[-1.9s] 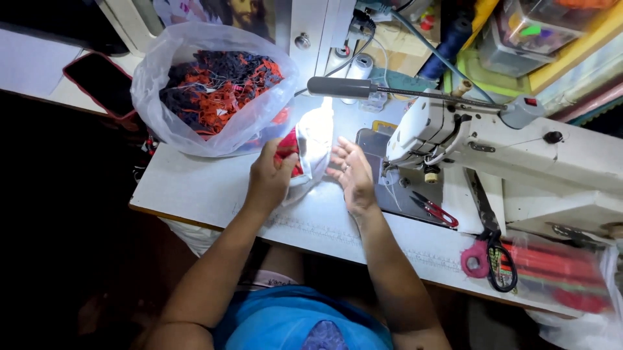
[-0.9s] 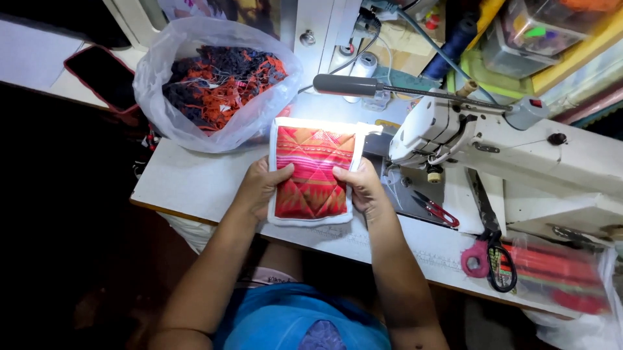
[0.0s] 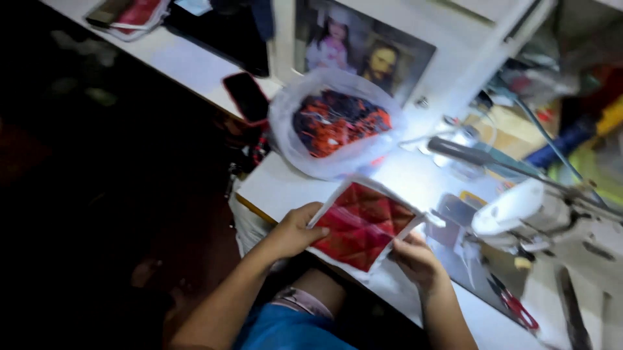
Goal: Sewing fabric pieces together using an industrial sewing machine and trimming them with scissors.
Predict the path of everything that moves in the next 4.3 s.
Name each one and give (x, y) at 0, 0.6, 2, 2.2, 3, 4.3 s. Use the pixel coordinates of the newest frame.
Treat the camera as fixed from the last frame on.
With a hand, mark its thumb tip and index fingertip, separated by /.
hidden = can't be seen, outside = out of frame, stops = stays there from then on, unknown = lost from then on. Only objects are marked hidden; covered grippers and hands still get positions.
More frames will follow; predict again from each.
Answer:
red quilted pot holder with white trim: (363, 226) (217, 202) outside outside hidden hidden
red thread snips: (514, 304) hidden hidden hidden (494, 267) (498, 268)
large scissors with pink and black handles: (574, 316) (574, 316) (574, 316) (574, 316) (574, 316) (618, 336)
left hand: (327, 229)/(332, 212) (185, 200)/(193, 175) (143, 71)/(135, 74) (208, 116)/(199, 107) (344, 214)/(352, 198) (551, 283)/(558, 279)
right hand: (390, 239)/(384, 222) (302, 234)/(293, 214) (219, 204)/(214, 187) (213, 192)/(215, 185) (508, 293)/(506, 280) (559, 301)/(564, 302)

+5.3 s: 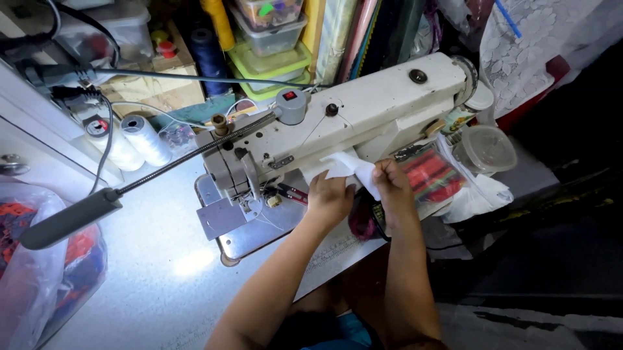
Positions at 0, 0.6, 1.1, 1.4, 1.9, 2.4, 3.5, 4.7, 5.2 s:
white fabric square: (352, 169) (332, 199) (336, 223) (291, 263) (190, 291) (175, 288) (180, 285) stops
left hand: (352, 187)/(346, 175) (357, 208)/(355, 174) (320, 217)/(319, 195) (248, 263)/(259, 256) (151, 288)/(135, 270) (165, 287)/(147, 266) (181, 292)/(165, 267) (188, 294)/(168, 268) (189, 295)/(165, 266)
right hand: (378, 170)/(375, 175) (356, 213)/(349, 206) (383, 221)/(375, 225) (340, 238)/(332, 225) (222, 279)/(231, 282) (185, 271)/(183, 239) (188, 280)/(188, 250) (189, 283)/(188, 251) (263, 231)/(258, 233)

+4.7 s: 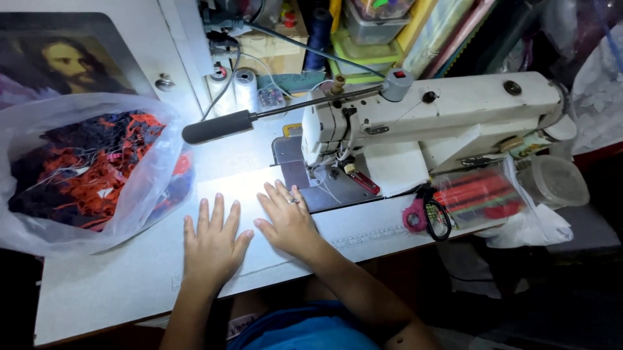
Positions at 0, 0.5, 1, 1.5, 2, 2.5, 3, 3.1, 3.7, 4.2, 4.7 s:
red thread snips: (359, 179) (359, 179) (380, 164) (391, 168) stops
left hand: (252, 231)/(237, 206) (251, 233)/(237, 203) (250, 233)/(237, 204) (250, 230)/(237, 205) (252, 229)/(237, 204) (252, 229)/(239, 204) (251, 230)/(237, 205) (252, 230)/(238, 206) (251, 230)/(237, 206) (312, 197)/(316, 177) (311, 192)/(315, 176)
right hand: (255, 222)/(258, 196) (327, 195)/(321, 197) (386, 172)/(387, 163) (312, 178)/(315, 168) (316, 175)/(321, 174) (356, 203)/(358, 205) (324, 189)/(318, 181) (327, 198)/(317, 191) (330, 196)/(315, 188) (332, 202)/(319, 195) (338, 202)/(323, 192)

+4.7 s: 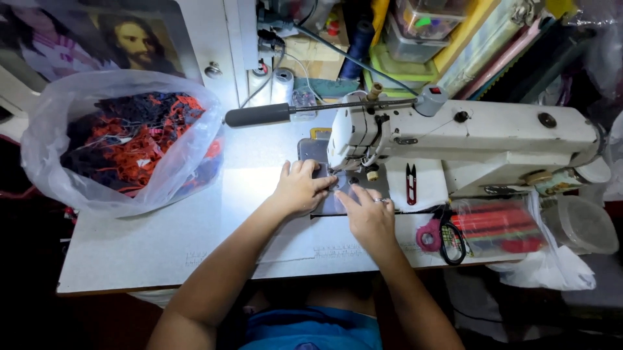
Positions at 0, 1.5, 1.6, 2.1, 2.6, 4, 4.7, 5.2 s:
clump of red and navy fabric scraps: (134, 146) (134, 146) (134, 146) (134, 146) (134, 146) (147, 149) (79, 40) (126, 109)
left hand: (328, 193)/(333, 179) (159, 203)/(168, 199) (155, 203)/(167, 198) (165, 200)/(167, 197) (172, 200)/(166, 197) (179, 201)/(179, 197) (174, 204)/(178, 198) (180, 204)/(159, 188)
right hand: (352, 208)/(339, 196) (151, 163)/(135, 138) (171, 157)/(143, 150) (151, 171)/(124, 160) (172, 171)/(146, 115) (180, 170)/(132, 118) (130, 43)/(85, 6) (167, 118)/(134, 81)

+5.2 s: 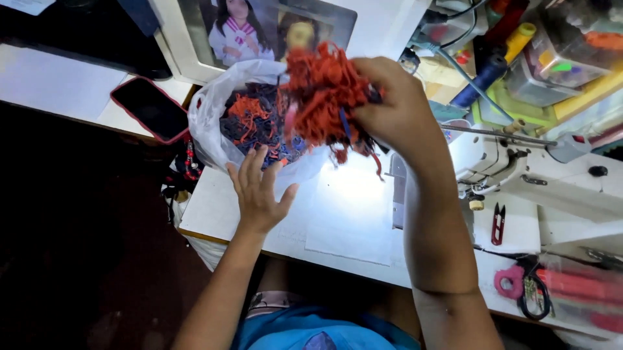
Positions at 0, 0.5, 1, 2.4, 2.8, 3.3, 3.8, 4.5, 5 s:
large scissors with pink and black handles: (525, 275) (525, 275) (525, 275) (525, 275) (525, 275) (525, 275) (525, 275) (516, 291) (526, 319)
clump of red and navy fabric scraps: (329, 97) (363, 194) (344, 202) (351, 207) (357, 207) (362, 204) (378, 207) stops
left hand: (295, 184)/(281, 166) (295, 182)/(283, 163) (309, 164)/(343, 153) (307, 151)/(308, 148) (287, 126)/(283, 133) (286, 133)/(285, 124) (291, 174)/(289, 164) (336, 189)/(325, 166) (334, 170)/(334, 150)
right hand: (356, 111)/(336, 76) (376, 210)/(363, 179) (352, 232)/(345, 199) (336, 181)/(329, 174) (367, 194)/(363, 186) (363, 202)/(362, 183) (487, 253)/(492, 243) (499, 311)/(512, 313) outside

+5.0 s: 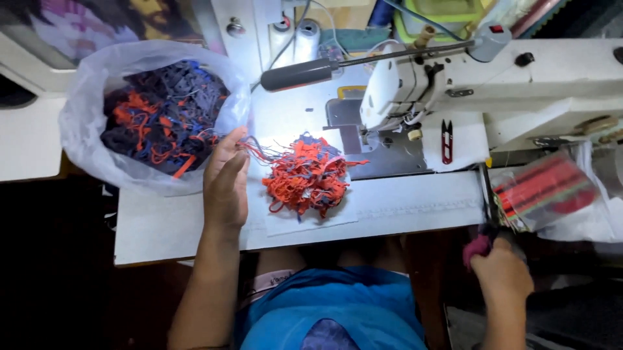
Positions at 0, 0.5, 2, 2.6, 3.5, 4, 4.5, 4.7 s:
large scissors with pink and black handles: (488, 226) (467, 269) (291, 227) (338, 226) (488, 209) (556, 250) (551, 197) (540, 184)
left hand: (243, 154)/(242, 129) (236, 153)/(239, 127) (234, 159)/(237, 171) (194, 100)/(183, 121) (310, 177)/(272, 136) (304, 182)/(287, 148) (298, 182)/(284, 153) (295, 182)/(285, 154)
right hand: (475, 260)/(494, 257) (465, 316)/(470, 299) (309, 261)/(312, 260) (350, 260)/(358, 264) (474, 235)/(486, 237) (522, 272)/(559, 301) (531, 207)/(549, 213) (499, 193)/(525, 195)

